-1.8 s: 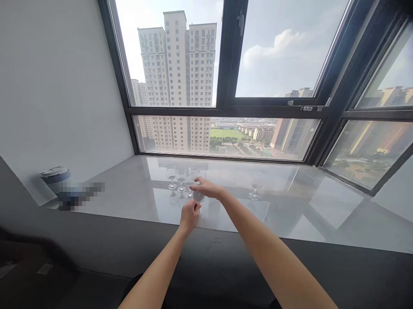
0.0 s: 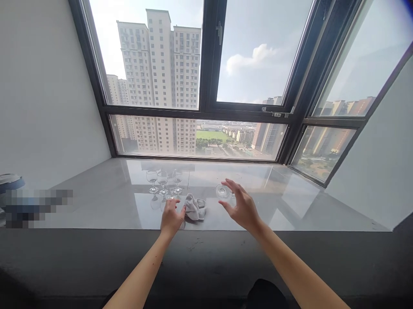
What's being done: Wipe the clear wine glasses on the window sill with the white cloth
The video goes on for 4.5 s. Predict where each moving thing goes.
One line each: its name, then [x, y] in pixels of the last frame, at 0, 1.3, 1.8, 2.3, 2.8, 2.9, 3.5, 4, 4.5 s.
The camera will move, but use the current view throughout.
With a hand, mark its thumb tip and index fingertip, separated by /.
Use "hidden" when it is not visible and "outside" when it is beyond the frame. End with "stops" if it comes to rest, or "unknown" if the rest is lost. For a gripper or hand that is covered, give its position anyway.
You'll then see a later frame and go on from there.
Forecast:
clear wine glass: [224, 195] [250, 194] stops
clear wine glass: [172, 188] [172, 188] [172, 188] [173, 189] [180, 201] stops
left hand: [184, 207]/[181, 202] [182, 207]/[182, 208] [174, 201]/[173, 200] [177, 194]/[175, 195] [181, 209]/[181, 209] stops
right hand: [223, 200]/[226, 180] [204, 200]/[206, 188] [195, 207]/[199, 193] stops

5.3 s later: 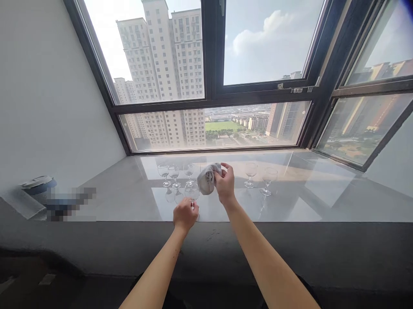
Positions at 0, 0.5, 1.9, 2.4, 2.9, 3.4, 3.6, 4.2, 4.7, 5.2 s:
white cloth: [208, 179] [188, 180] [188, 191] [189, 194] [190, 192] [199, 176] [210, 178] [199, 203] [197, 202] [199, 210]
clear wine glass: [192, 195] [192, 197] [190, 203] [190, 199] [191, 198] [193, 197] [193, 198] [181, 196] [174, 198] [185, 189]
left hand: [194, 203]/[193, 206] [193, 204]/[192, 209] [192, 206]/[193, 202] [192, 204]/[193, 204] [193, 203]/[193, 208] [194, 203]/[194, 205] [194, 203]/[194, 206] [190, 198]/[191, 198] [185, 195]/[186, 196] [193, 193]/[195, 198]
right hand: [214, 171]/[220, 165] [194, 185]/[187, 172] [181, 191]/[181, 180] [186, 189]/[182, 180] [189, 183]/[186, 175] [205, 164]/[206, 160] [218, 170]/[220, 167] [202, 201]/[203, 192] [201, 202]/[205, 191] [203, 204]/[204, 192]

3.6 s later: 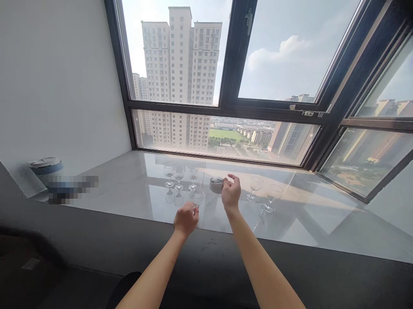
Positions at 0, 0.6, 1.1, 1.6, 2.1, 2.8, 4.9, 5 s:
white cloth: [217, 185] [202, 209] [199, 207] [201, 216] [201, 209] [203, 214] [217, 204] [217, 203]
clear wine glass: [196, 202] [185, 198] [179, 199] [190, 192] [195, 199] [254, 190] [258, 187] [258, 187]
left hand: [197, 207]/[196, 210] [195, 202]/[194, 202] [190, 198]/[190, 199] [198, 197]/[199, 203] [194, 204]/[197, 202] [201, 208]/[196, 204] [197, 182]/[191, 177] unknown
right hand: [227, 179]/[228, 176] [205, 206]/[207, 198] [205, 208]/[209, 197] [206, 210]/[209, 199] [194, 210]/[207, 189] [241, 190]/[256, 178] [222, 210]/[221, 198] [222, 210]/[221, 198]

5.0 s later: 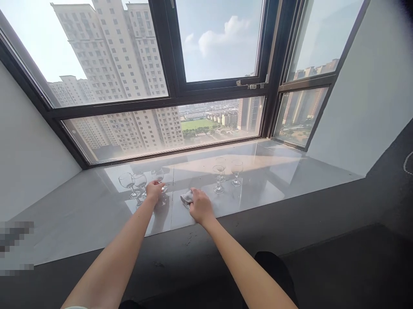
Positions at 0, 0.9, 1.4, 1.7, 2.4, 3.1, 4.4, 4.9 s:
white cloth: [187, 198] [189, 198] [186, 189] [155, 191] [152, 194] [153, 192] [157, 192] [178, 195]
clear wine glass: [160, 182] [162, 201] [163, 200] [162, 200] [161, 200] [161, 201] [162, 200] [157, 195]
right hand: [194, 203]/[190, 191] [195, 202]/[192, 191] [191, 192]/[192, 178] [165, 192]/[149, 179] [158, 189]/[152, 180] [157, 194]/[153, 185] [160, 181]/[165, 176] [183, 185]/[189, 182]

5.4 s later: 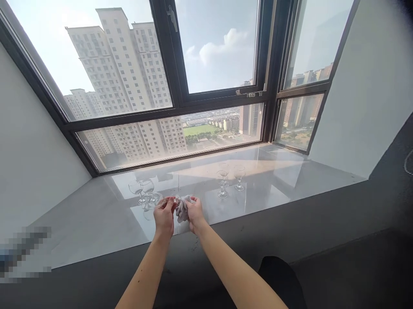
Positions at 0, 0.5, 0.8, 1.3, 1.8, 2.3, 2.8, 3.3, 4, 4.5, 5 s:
white cloth: [182, 209] [180, 207] [171, 218] [177, 215] [178, 215] [173, 218] [167, 219] [183, 208] [171, 205] [172, 196] [162, 199]
clear wine glass: [159, 202] [152, 209] [167, 205] [210, 186] [241, 190] stops
clear wine glass: [148, 191] [148, 191] [148, 191] [148, 191] [148, 191] [148, 191] [148, 191] [157, 205] [165, 207] [165, 208] [158, 209]
left hand: [173, 197]/[172, 199] [163, 203]/[163, 205] [166, 207]/[166, 205] [178, 216]/[173, 207] [176, 214]/[173, 208] [142, 206]/[141, 207] [156, 195]/[150, 192] [164, 206]/[161, 205] [170, 215]/[171, 220] [170, 216]/[171, 218] [169, 217]/[170, 216]
right hand: [186, 198]/[192, 197] [180, 200]/[185, 192] [163, 210]/[171, 189] [201, 190]/[215, 173] [234, 185]/[250, 175] [225, 193]/[240, 183] [168, 228]/[170, 204] [187, 215]/[186, 200] [168, 211]/[173, 194] [175, 196]/[176, 189] [161, 201]/[161, 187]

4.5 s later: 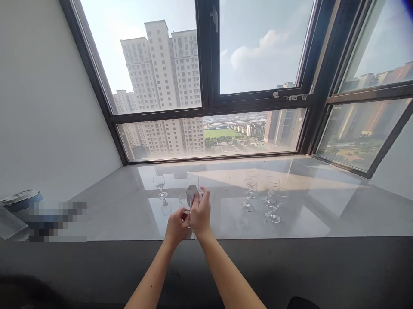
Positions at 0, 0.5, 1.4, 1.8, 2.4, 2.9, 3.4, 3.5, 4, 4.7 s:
white cloth: [192, 196] [184, 196] [185, 199] [187, 200] [185, 202] [185, 203] [199, 187] [194, 202] [198, 209] [200, 213]
clear wine glass: [185, 207] [179, 206] [186, 207] [187, 207] [185, 208] [185, 209] [185, 207] [185, 208] [163, 206] [206, 181]
left hand: [188, 216]/[190, 218] [187, 216]/[189, 216] [190, 214]/[188, 220] [190, 215]/[191, 216] [189, 214]/[189, 217] [188, 214]/[189, 217] [188, 215]/[190, 217] [188, 215]/[190, 217] [175, 206]/[174, 205] [191, 215]/[187, 206]
right hand: [197, 196]/[198, 189] [183, 199]/[185, 185] [187, 200]/[182, 188] [183, 199]/[180, 193] [179, 199]/[178, 184] [179, 199]/[177, 191] [204, 181]/[204, 179] [199, 195]/[198, 194] [186, 213]/[188, 204] [198, 182]/[208, 172]

